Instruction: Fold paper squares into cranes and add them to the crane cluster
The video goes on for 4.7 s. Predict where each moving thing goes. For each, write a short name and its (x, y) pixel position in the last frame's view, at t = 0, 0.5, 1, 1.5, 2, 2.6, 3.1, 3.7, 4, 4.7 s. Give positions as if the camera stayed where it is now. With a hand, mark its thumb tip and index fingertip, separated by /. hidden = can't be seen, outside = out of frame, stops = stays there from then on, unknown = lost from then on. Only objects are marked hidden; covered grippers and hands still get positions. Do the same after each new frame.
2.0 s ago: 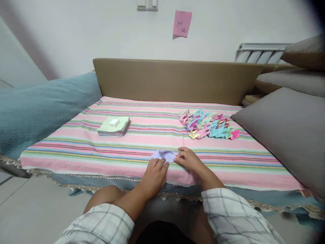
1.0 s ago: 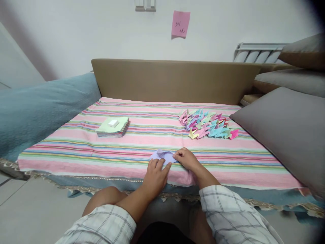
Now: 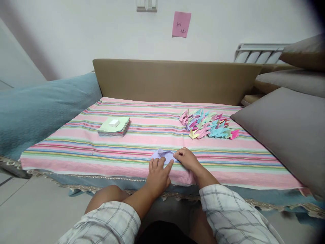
left hand: (166, 176)/(173, 160) (166, 176)/(174, 162) (165, 176)/(174, 162) (166, 177)/(174, 162) (165, 176)/(172, 163) (155, 169)/(157, 161) (151, 161)/(149, 153) (163, 164)/(167, 161) (155, 160)/(161, 159) (162, 158)/(162, 158)
right hand: (174, 155)/(175, 158) (174, 154)/(175, 158) (174, 159)/(177, 156) (182, 159)/(180, 155) (175, 160)/(177, 153) (175, 160)/(176, 153) (175, 160)/(175, 154) (170, 157)/(169, 151) (176, 153)/(174, 149) (172, 157)/(169, 154)

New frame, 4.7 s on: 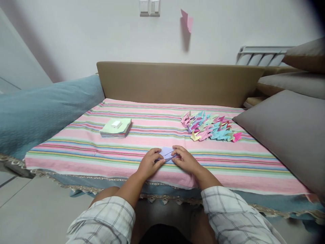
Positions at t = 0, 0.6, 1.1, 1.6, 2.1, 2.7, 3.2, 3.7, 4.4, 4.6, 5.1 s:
left hand: (163, 160)/(164, 160) (163, 158)/(161, 160) (162, 158)/(159, 161) (162, 159)/(159, 161) (166, 162)/(167, 159) (167, 165)/(171, 162) (169, 169)/(172, 161) (169, 170)/(173, 161) (169, 169)/(174, 161) (169, 169)/(174, 161) (160, 158)/(161, 156)
right hand: (174, 159)/(171, 156) (171, 156)/(170, 158) (170, 157)/(171, 156) (169, 157)/(171, 157) (172, 155)/(172, 155) (174, 156)/(175, 157) (176, 154)/(177, 155) (175, 155)/(177, 155) (177, 155)/(178, 151) (184, 151)/(181, 149) (168, 159)/(165, 159)

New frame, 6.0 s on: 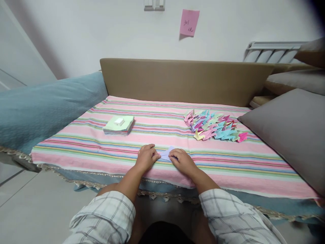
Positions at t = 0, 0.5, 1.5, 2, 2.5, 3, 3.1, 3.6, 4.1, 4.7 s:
left hand: (160, 156)/(157, 157) (159, 156)/(156, 156) (160, 169)/(168, 160) (159, 167)/(160, 158) (162, 169)/(166, 162) (164, 171)/(172, 162) (163, 170)/(171, 161) (159, 169)/(157, 159) (170, 168)/(172, 154) (169, 179)/(172, 161)
right hand: (171, 158)/(168, 157) (171, 158)/(168, 157) (170, 158)/(168, 158) (169, 160)/(167, 156) (169, 160)/(167, 157) (173, 159)/(167, 155) (174, 159)/(167, 155) (173, 159)/(168, 155) (173, 159)/(167, 155) (179, 155)/(176, 152)

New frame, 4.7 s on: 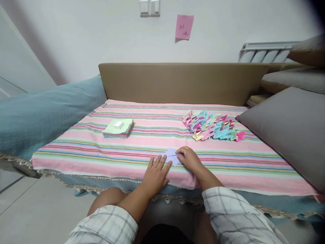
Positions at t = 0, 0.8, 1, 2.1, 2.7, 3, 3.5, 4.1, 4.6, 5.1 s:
left hand: (169, 180)/(172, 162) (164, 159)/(164, 158) (163, 158)/(164, 157) (167, 158)/(161, 144) (174, 179)/(174, 159) (173, 179)/(173, 158) (171, 181)/(173, 161) (165, 167)/(167, 158) (156, 160)/(160, 155) (160, 160)/(161, 148)
right hand: (179, 156)/(175, 154) (177, 169)/(171, 153) (177, 169)/(170, 153) (173, 152)/(176, 146) (179, 153)/(177, 152) (173, 159)/(171, 158) (173, 160)/(169, 155) stops

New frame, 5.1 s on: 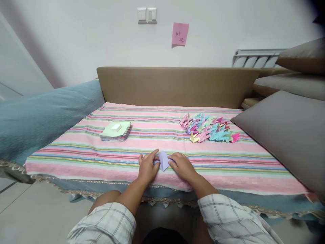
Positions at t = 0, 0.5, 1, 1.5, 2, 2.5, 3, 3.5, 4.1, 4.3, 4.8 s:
left hand: (157, 163)/(159, 150) (159, 162)/(160, 148) (162, 161)/(162, 146) (160, 157)/(164, 146) (163, 154)/(166, 151) (165, 161)/(165, 147) (165, 171)/(164, 144) (166, 166)/(165, 146) (167, 164)/(167, 149) (167, 164)/(168, 149) (170, 164)/(170, 149)
right hand: (169, 162)/(167, 157) (169, 163)/(167, 156) (168, 165)/(166, 156) (169, 164)/(166, 156) (169, 164)/(167, 156) (169, 164)/(167, 156) (170, 164)/(168, 156) (170, 163)/(168, 157) (171, 163)/(167, 155) (175, 157)/(169, 153) (174, 157)/(172, 153)

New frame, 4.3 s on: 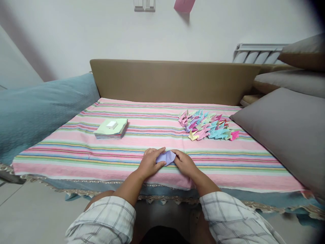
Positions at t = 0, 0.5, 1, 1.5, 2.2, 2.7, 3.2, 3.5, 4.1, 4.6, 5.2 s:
left hand: (165, 163)/(166, 148) (168, 163)/(168, 148) (161, 155)/(162, 152) (158, 157)/(159, 155) (170, 173)/(166, 162) (170, 167)/(168, 160) (172, 166)/(170, 160) (170, 162)/(169, 162) (169, 162)/(168, 162) (168, 161)/(168, 161) (165, 167)/(166, 164)
right hand: (173, 156)/(167, 152) (172, 156)/(171, 152) (173, 156)/(170, 152) (170, 156)/(170, 153) (170, 155)/(169, 153) (179, 146)/(170, 151) (173, 156)/(172, 154) (174, 155)/(173, 153) (177, 154)/(173, 154) (174, 162)/(175, 157) (175, 163)/(171, 153)

